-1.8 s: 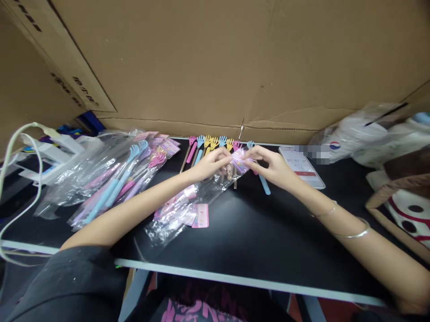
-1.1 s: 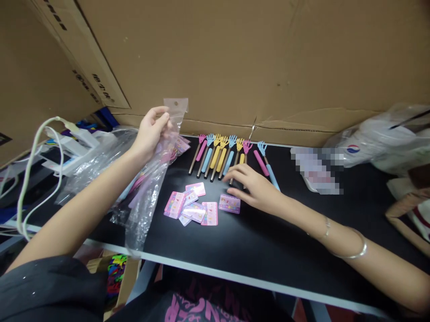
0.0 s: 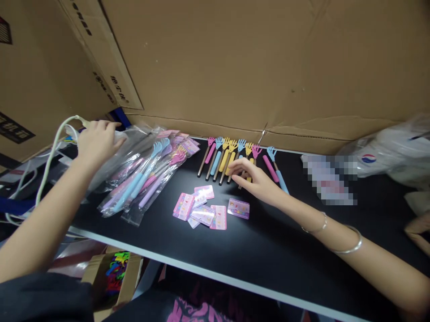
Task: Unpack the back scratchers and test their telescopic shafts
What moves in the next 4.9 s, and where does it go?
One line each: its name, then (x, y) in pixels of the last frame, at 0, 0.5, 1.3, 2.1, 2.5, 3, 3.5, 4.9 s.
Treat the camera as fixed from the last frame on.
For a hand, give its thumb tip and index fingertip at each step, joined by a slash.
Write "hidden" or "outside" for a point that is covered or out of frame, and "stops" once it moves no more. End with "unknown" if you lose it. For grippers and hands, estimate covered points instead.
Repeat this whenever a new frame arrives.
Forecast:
pink label card: hidden hidden (263, 180) (260, 183) (270, 167) (241, 196) hidden hidden
clear plastic bag: hidden hidden (221, 182) (218, 194) (214, 180) (211, 170) (195, 101) hidden
blue back scratcher: (150, 162) (149, 159) (220, 180) (220, 193) (216, 178) (204, 176) (202, 138) (233, 184)
blue handle grip: (136, 190) (134, 189) hidden hidden hidden (175, 194) (208, 175) (270, 199)
left hand: (133, 135)/(127, 130) (153, 162)/(146, 159) (214, 177)/(223, 182) (256, 181)/(251, 180) (245, 162)/(244, 164) (241, 145)/(240, 146) (183, 68)/(181, 72) (261, 193)/(252, 193)
right hand: (232, 176)/(230, 170) (248, 189)/(246, 191) (264, 168)/(255, 169) (267, 183)/(272, 186) (292, 168)/(278, 167) (251, 194)/(250, 194) (214, 197)/(209, 177) (270, 201)/(270, 200)

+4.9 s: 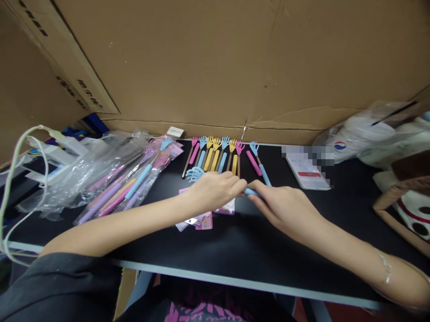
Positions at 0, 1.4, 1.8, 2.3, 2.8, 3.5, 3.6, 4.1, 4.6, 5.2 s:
blue back scratcher: (214, 182) (268, 185) (258, 185) (238, 186) (202, 149) (273, 179) (271, 185) (261, 173) (256, 165) (256, 165)
blue handle grip: (252, 192) (283, 184) (284, 179) (273, 206) (333, 202) (303, 170) (303, 170) (269, 169) (259, 164) (260, 165)
blue back scratcher: (257, 157) (257, 157) (251, 173) (246, 165) stops
blue handle grip: (265, 175) (283, 194) (271, 167) (291, 220) (359, 219) (256, 187) (256, 187) (254, 181) (250, 169) (250, 170)
pink handle grip: (254, 163) (259, 171) (251, 167) (242, 162) stops
left hand: (242, 187)/(233, 188) (261, 169)/(263, 175) (262, 162)/(275, 156) (264, 202)/(248, 191) (196, 152)/(189, 150) (266, 167)/(271, 175) (268, 170)/(271, 178) (262, 169)/(262, 162) (249, 175)/(250, 163) (147, 180)/(141, 173)
right hand: (250, 194)/(252, 193) (278, 187)/(276, 182) (279, 181)/(277, 172) (284, 214)/(278, 208) (340, 217)/(335, 208) (285, 154)/(287, 158) (285, 159)/(289, 157) (268, 177)/(267, 160) (259, 167)/(256, 159) (245, 168)/(242, 167)

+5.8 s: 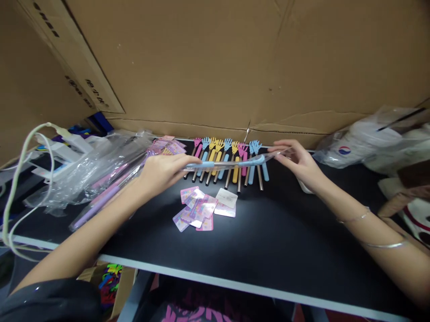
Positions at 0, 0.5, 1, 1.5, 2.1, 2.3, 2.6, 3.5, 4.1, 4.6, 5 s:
pink label card: (279, 150) (275, 159) (271, 159) (274, 161) (271, 162) (270, 161) (292, 151) (226, 199) stops
clear plastic bag: (225, 164) (224, 166) (221, 167) (221, 167) (220, 165) (220, 165) (212, 146) (259, 161) (290, 148) (264, 150) (244, 152)
blue back scratcher: (232, 164) (227, 167) (224, 167) (226, 167) (226, 165) (225, 166) (212, 148) (254, 164) (252, 165) (262, 211) (262, 223)
blue handle grip: (200, 166) (194, 168) (189, 168) (191, 169) (190, 167) (190, 167) (180, 155) (223, 179) (218, 179) (224, 204) (223, 210)
left hand: (188, 167)/(196, 161) (195, 173)/(197, 167) (191, 174)/(194, 167) (193, 174)/(195, 168) (193, 172)/(194, 166) (192, 172)/(195, 166) (186, 160)/(184, 153) (208, 185)/(213, 176) (204, 188)/(207, 187) (213, 204)/(215, 199) (190, 172)/(194, 158)
right hand: (275, 156)/(274, 145) (283, 158)/(291, 152) (274, 166)/(280, 159) (282, 158)/(292, 160) (278, 161)/(275, 163) (275, 162)/(273, 163) (291, 152)/(291, 155) (289, 142)/(275, 151) (326, 128)/(308, 133) unknown

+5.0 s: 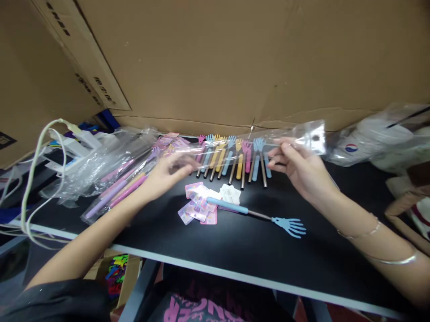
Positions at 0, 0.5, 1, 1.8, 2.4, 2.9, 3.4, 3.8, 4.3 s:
clear plastic bag: (249, 148) (109, 156) (108, 163) hidden hidden hidden hidden hidden hidden
blue back scratcher: (265, 217) (265, 217) (268, 201) (323, 192) (284, 169) (280, 174) (281, 181) (280, 176) (283, 176)
blue handle grip: (227, 205) (227, 205) (226, 205) (194, 178) (190, 157) (255, 150) (290, 159) (318, 157) (298, 167)
left hand: (196, 167)/(200, 154) (137, 160)/(143, 142) (106, 169)/(110, 149) (194, 181)/(185, 182) (194, 159)/(194, 154) (262, 153)/(259, 152) (305, 145)/(297, 146) (283, 164)/(291, 167) (284, 167)/(282, 168)
right hand: (282, 145)/(275, 144) (265, 209)/(261, 201) (256, 200)/(257, 204) (306, 191)/(305, 195) (292, 168)/(279, 172) (273, 165)/(269, 160) (294, 162)/(299, 156) (312, 154)/(315, 150) (294, 163)/(294, 161)

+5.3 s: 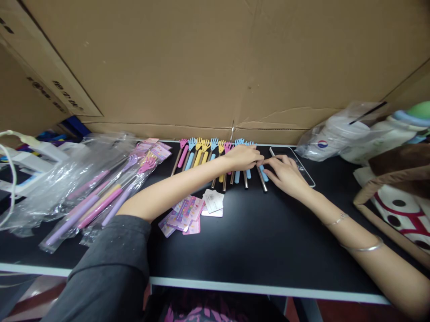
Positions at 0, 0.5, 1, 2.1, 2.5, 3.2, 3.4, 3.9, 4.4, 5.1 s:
blue back scratcher: (260, 172) (247, 162) stops
blue handle grip: (264, 173) (253, 167) stops
pink label card: hidden hidden hidden (248, 191) (243, 189) (240, 180) (239, 180) (247, 197) stops
clear plastic bag: (121, 190) (120, 188) (119, 187) (196, 192) (193, 202) (192, 195) (191, 194) (187, 182) (196, 180) (232, 160)
pink back scratcher: (135, 175) (133, 175) (132, 175) (205, 191) (204, 198) (203, 190) (203, 188) (191, 181) (200, 178) (229, 158)
pink handle grip: (103, 206) hidden hidden (171, 194) hidden hidden hidden (166, 197) (170, 202) (198, 178)
left hand: (255, 162)/(257, 165) (202, 164)/(205, 163) (128, 183)/(121, 180) (198, 192)/(197, 189) (235, 189)/(236, 176) (238, 178)/(236, 173) (236, 176)/(236, 170) (220, 158)/(226, 155) (228, 144)/(234, 137) (184, 193)/(186, 188)
right hand: (264, 170)/(259, 165) (258, 180)/(252, 179) (244, 195)/(239, 198) (248, 179)/(256, 178) (243, 181)/(243, 183) (251, 189)/(246, 184) (256, 193)/(241, 180) (264, 199)/(250, 188) (221, 159)/(217, 159) (264, 133)/(247, 140)

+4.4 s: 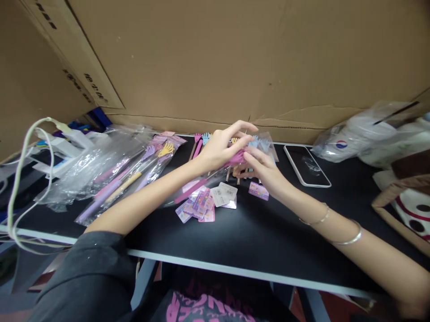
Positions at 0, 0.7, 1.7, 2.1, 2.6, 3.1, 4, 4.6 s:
clear plastic bag: (216, 172) (252, 154) (276, 147) (196, 146) (102, 162) hidden hidden hidden
pink back scratcher: (218, 170) (249, 152) (241, 191) (241, 191) (242, 192) (275, 192) (286, 167) (276, 168)
pink handle grip: (191, 190) (217, 170) (209, 189) (208, 189) (210, 189) (228, 191) (184, 163) (215, 157)
left hand: (250, 138)/(255, 132) (204, 183)/(204, 180) (193, 184)/(195, 165) (163, 170)/(163, 165) (106, 153)/(108, 150) (238, 198)/(223, 196) (187, 166)/(183, 164) (222, 158)/(215, 157)
right hand: (242, 153)/(235, 153) (287, 129)/(266, 136) (291, 122)/(283, 126) (237, 151)/(234, 146) (230, 192)/(233, 190) (245, 193)/(241, 194) (291, 164)/(279, 170) (277, 165)/(272, 163)

